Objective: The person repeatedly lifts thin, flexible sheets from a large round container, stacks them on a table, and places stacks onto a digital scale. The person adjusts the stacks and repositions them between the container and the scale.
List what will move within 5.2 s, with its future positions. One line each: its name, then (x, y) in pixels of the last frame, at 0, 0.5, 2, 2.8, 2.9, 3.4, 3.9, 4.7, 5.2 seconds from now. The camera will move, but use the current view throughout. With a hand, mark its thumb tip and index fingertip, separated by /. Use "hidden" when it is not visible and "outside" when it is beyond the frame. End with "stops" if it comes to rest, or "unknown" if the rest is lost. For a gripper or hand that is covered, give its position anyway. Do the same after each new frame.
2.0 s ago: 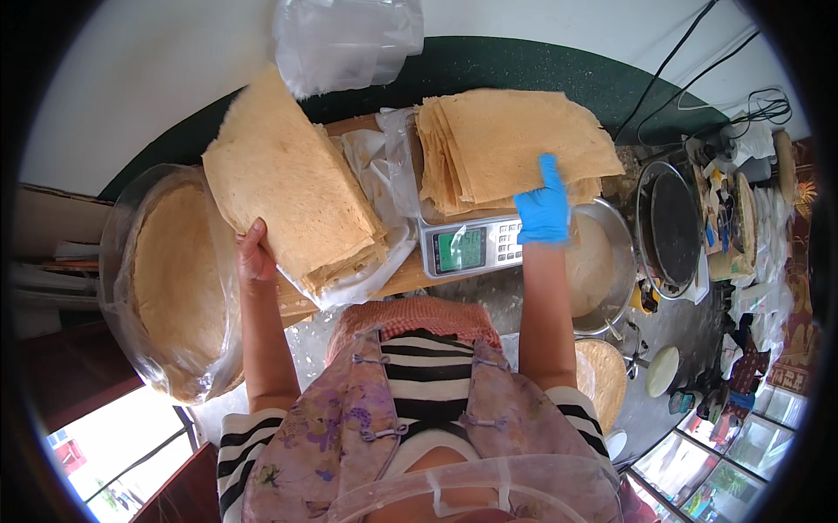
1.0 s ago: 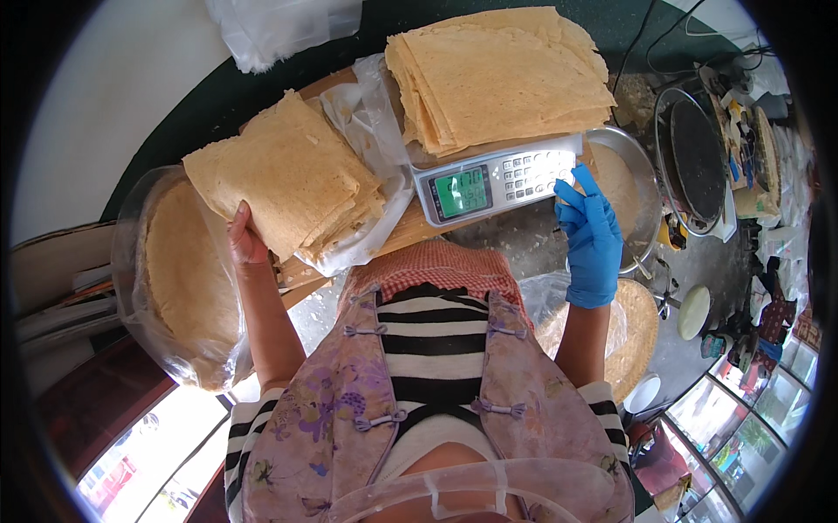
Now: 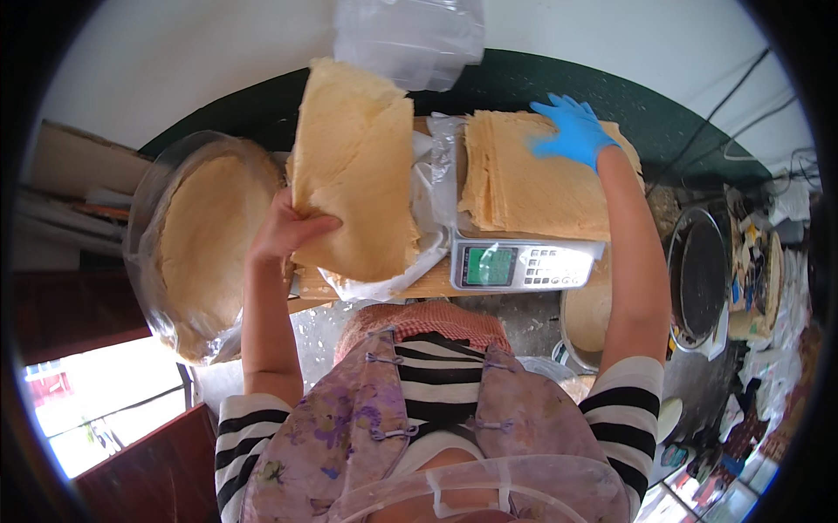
folded tan sheets: (557, 177) (587, 195) (538, 314) (369, 194) stops
folded tan sheet: (354, 167) (420, 84) (552, 169) stops
small torn tan sheet piece: hidden hidden hidden hidden hidden hidden hidden (211, 335) (218, 240)
large clear plastic cover: (199, 246) (199, 246) (199, 246) (199, 246) (199, 246) (199, 246) (190, 271) (190, 282) (206, 252)
left hand: (334, 225)/(336, 194) (389, 143)/(405, 101) (437, 346)/(465, 301) (352, 237)/(350, 230) (360, 244)/(357, 239) (217, 294)/(210, 288) (196, 343)/(193, 353) (167, 363)/(164, 367) (182, 331)/(177, 329)
right hand: (541, 145)/(541, 103) (617, 173)/(622, 155) (465, 332)/(465, 326) (356, 318)/(346, 301) (356, 321)/(347, 307) (282, 318)/(268, 312) (208, 315)/(206, 315) (207, 333)/(210, 332) (228, 248)/(228, 245)

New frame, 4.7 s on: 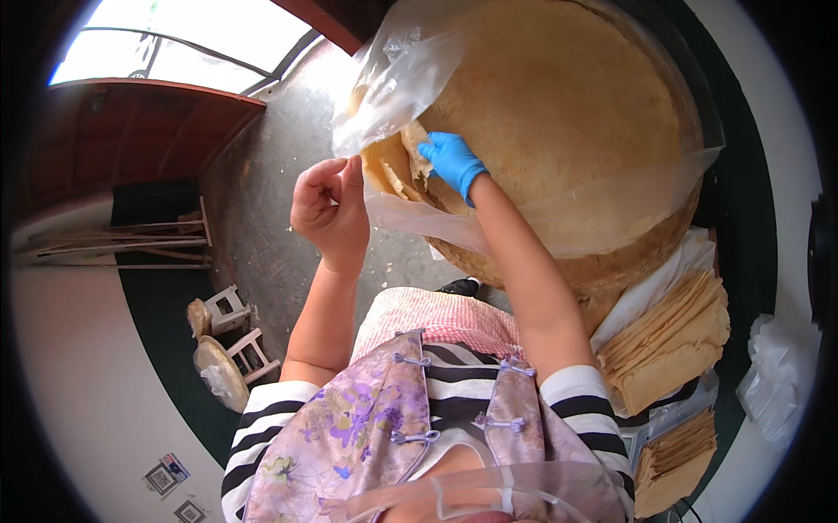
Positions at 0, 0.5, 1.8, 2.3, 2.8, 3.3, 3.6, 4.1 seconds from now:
small torn tan sheet piece: (415, 149) (613, 174) (671, 489) (671, 489) (671, 489) (669, 472) (670, 474) (708, 481)
large clear plastic cover: (524, 124) (556, 114) (556, 114) (556, 114) (556, 114) (556, 114) (556, 114) (540, 104)
left hand: (356, 162)/(342, 163) (469, 194)/(460, 174) (616, 426)/(626, 414) (612, 427)/(622, 419) (611, 410)/(619, 400) (606, 374)/(614, 363) (579, 257)/(580, 240) (409, 145)/(373, 110)
right hand: (419, 147)/(417, 145) (626, 225)/(622, 211) outside outside (658, 507)/(669, 514) (667, 480)/(674, 497) (672, 475)/(675, 493) (714, 494)/(727, 487)

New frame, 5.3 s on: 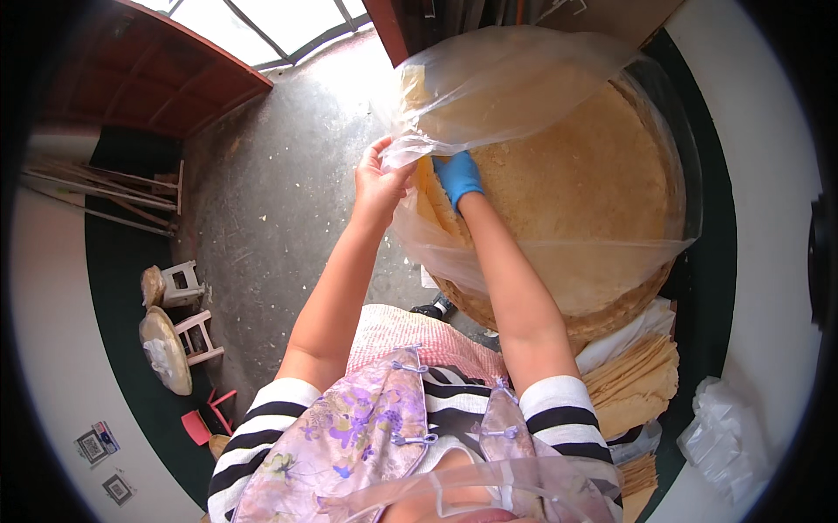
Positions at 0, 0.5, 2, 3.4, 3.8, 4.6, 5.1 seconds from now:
narrow folded tan sheet: hidden (455, 170) outside outside (617, 509) outside outside
large clear plastic cover: (530, 150) (524, 157) (572, 186) stops
left hand: (410, 155)/(390, 138) (359, 146)/(370, 140) (601, 483)/(628, 470) (556, 451)/(571, 438) (549, 454)/(560, 443) (547, 459)/(556, 451) (551, 462)/(559, 456)
right hand: (430, 144)/(431, 147) (463, 166)/(466, 163) outside/(606, 513) outside (614, 503)/(634, 506) outside outside

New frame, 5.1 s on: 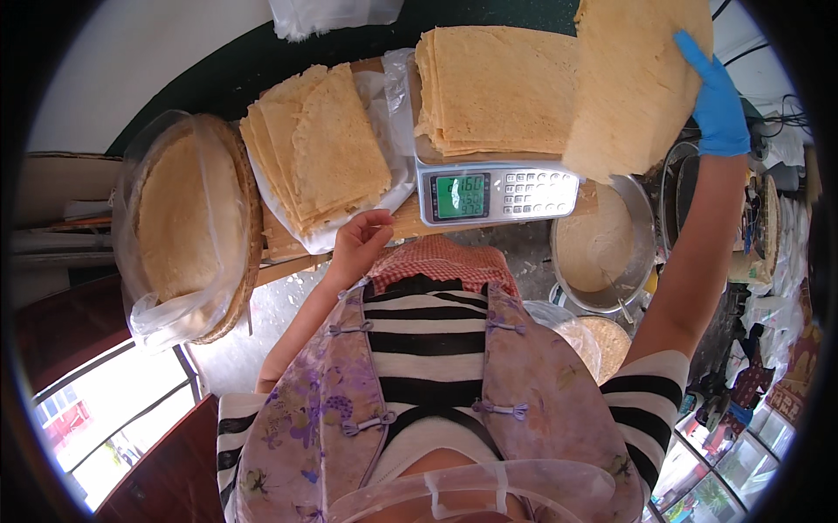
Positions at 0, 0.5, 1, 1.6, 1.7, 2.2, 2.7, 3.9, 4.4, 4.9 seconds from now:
folded tan sheets: (325, 144) (325, 144) (325, 144) (325, 144) (325, 144) (325, 144) (325, 144) (318, 140) (512, 40) (528, 76)
narrow folded tan sheet: (635, 81) (555, 63) (532, 84) (532, 84) (532, 84) (532, 84) (529, 84) (595, 117) (639, 284) (629, 336)
left hand: (388, 230)/(389, 216) (387, 233)/(388, 218) (377, 237)/(377, 221) (367, 245)/(369, 229) (366, 246)/(368, 230) (366, 246)/(367, 229) (369, 252)/(367, 239) (309, 160)/(307, 147) (469, 55)/(476, 30) (444, 163)/(447, 138)
right hand: (683, 41)/(672, 30) (600, 80)/(609, 65) (608, 176)/(599, 151) (598, 192)/(599, 167) (595, 189)/(595, 164) (592, 151)/(599, 123) (543, 88)/(526, 32) (602, 146)/(608, 86) (663, 325)/(673, 290) (626, 360)/(640, 331)

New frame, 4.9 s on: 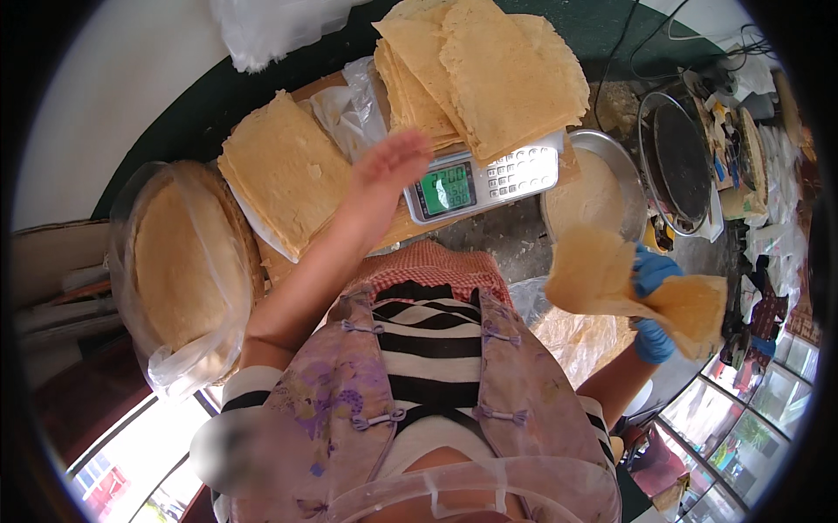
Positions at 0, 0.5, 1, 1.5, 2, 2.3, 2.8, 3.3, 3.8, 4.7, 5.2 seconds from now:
narrow folded tan sheet: (635, 290) (544, 307) (540, 261) (235, 264) (176, 309) (221, 350) (199, 351) hidden hidden hidden hidden
large clear plastic cover: (181, 278) (181, 278) (181, 278) (181, 278) (185, 299) (166, 323) (186, 284) (206, 266) (177, 276) stops
thin translucent plastic bag: (278, 29) (278, 29) (278, 29) (278, 29) (278, 29) (278, 29) (278, 29) (278, 29) outside (265, 9) (271, 23)
left hand: (423, 161)/(421, 136) (485, 322)/(500, 246) (467, 299)/(476, 264) (237, 297)/(230, 269) (218, 407)/(217, 403) (201, 409)/(198, 405) (197, 364)/(179, 373) (228, 338)/(217, 335) (197, 250)/(192, 244) (239, 100)/(243, 86) (264, 142)/(250, 146)
right hand: (637, 313)/(645, 282) (544, 297)/(554, 296) (493, 281)/(527, 224) (255, 284)/(247, 252) (166, 317)/(173, 307) (200, 366)/(207, 356) (204, 357)/(200, 342) (227, 309)/(217, 301) (309, 21)/(321, 18) (298, 56)/(310, 73) (275, 22)/(267, 35)

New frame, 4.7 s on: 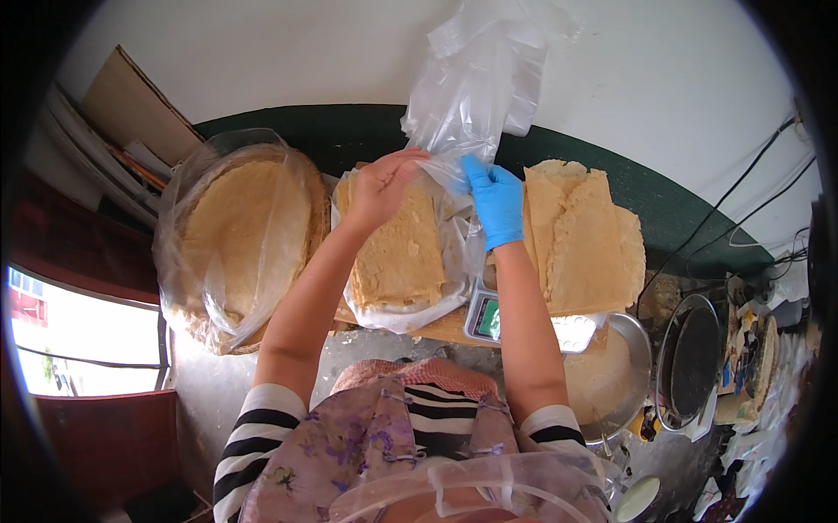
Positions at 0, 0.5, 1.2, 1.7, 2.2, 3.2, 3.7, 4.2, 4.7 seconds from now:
folded tan sheets: (587, 239) (587, 239) (585, 242) (582, 244) (504, 221) (390, 202) (398, 218) (391, 229) (329, 220)
thin translucent plastic bag: (465, 105) (464, 120) (470, 80) stops
left hand: (412, 165)/(421, 156) (419, 214)/(409, 211) (415, 244)/(415, 242) (534, 319)/(529, 307) (462, 308)/(463, 278) (399, 281)/(388, 260) (384, 287)/(378, 272) (358, 294)/(359, 280) (239, 305)/(238, 298)
right hand: (468, 161)/(464, 178) (479, 133)/(461, 132) (586, 247)/(614, 226) (601, 252)/(614, 236) (550, 260)/(553, 233) (401, 236)/(408, 225) (435, 214)/(436, 205) (427, 223)/(440, 194) (278, 242)/(268, 227)

